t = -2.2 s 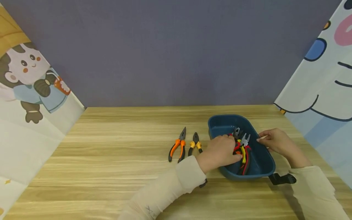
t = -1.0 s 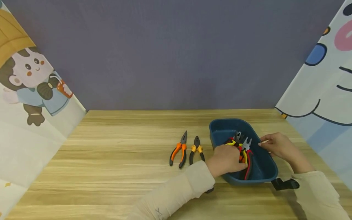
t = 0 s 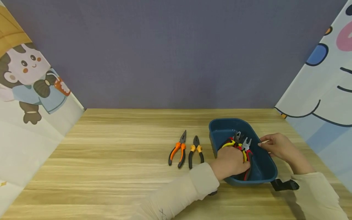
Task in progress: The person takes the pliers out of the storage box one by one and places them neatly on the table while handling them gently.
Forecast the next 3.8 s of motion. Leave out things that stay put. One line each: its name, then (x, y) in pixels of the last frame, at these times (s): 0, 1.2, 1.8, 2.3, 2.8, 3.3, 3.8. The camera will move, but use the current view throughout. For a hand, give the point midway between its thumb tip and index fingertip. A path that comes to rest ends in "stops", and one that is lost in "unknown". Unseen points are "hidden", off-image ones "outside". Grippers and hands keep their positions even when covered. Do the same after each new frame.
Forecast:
large red and black combination pliers: (246, 153) (246, 153) (245, 152) (245, 153) (246, 151) (249, 147) (242, 143)
left hand: (246, 168) (250, 170) (246, 169) (245, 170) (246, 167) (249, 166) (241, 160)

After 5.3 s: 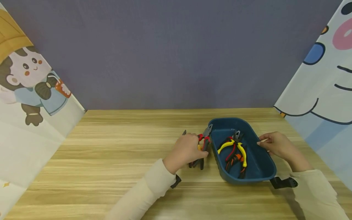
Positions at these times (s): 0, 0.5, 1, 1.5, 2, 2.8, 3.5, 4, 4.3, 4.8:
large red and black combination pliers: (203, 141) (190, 139) (180, 138) (172, 139) (167, 140) (165, 141) (165, 141) stops
left hand: (203, 155) (191, 154) (182, 152) (175, 151) (170, 150) (168, 150) (168, 150) (168, 151) (167, 149) (165, 144)

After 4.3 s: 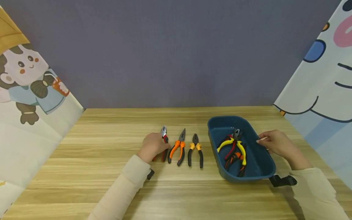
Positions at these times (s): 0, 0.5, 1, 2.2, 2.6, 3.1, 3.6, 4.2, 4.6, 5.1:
left hand: (166, 148) (164, 143) (169, 140) (201, 141) (216, 143) (227, 146) (235, 150) (241, 155) stops

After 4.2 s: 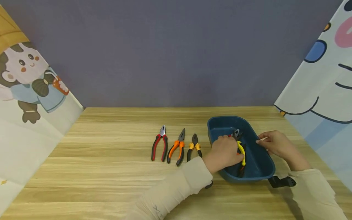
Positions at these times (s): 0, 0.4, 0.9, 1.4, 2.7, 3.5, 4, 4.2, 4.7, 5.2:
yellow and black needle-nose pliers: (238, 144) (238, 144) (238, 144) (237, 143) (239, 144) (238, 149) (238, 147) (239, 146) (239, 141) (224, 137)
left hand: (241, 155) (241, 153) (241, 156) (242, 154) (243, 155) (242, 159) (241, 160) (242, 159) (241, 158) (225, 154)

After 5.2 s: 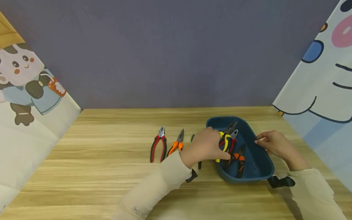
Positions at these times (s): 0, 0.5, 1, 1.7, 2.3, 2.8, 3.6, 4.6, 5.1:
yellow and black needle-nose pliers: (224, 138) (205, 142) (187, 150) (163, 149) (149, 147) (141, 144) (137, 145) stops
left hand: (225, 155) (207, 153) (188, 157) (164, 155) (149, 152) (143, 151) (140, 155) stops

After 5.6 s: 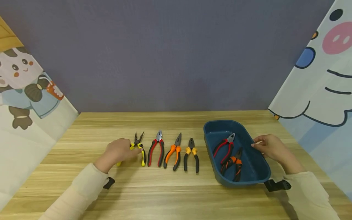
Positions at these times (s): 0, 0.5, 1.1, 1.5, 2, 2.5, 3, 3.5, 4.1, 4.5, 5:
left hand: (136, 154) (146, 145) (171, 144) (191, 142) (207, 145) (220, 150) (230, 155) (238, 167) (240, 173) (241, 174) (243, 175)

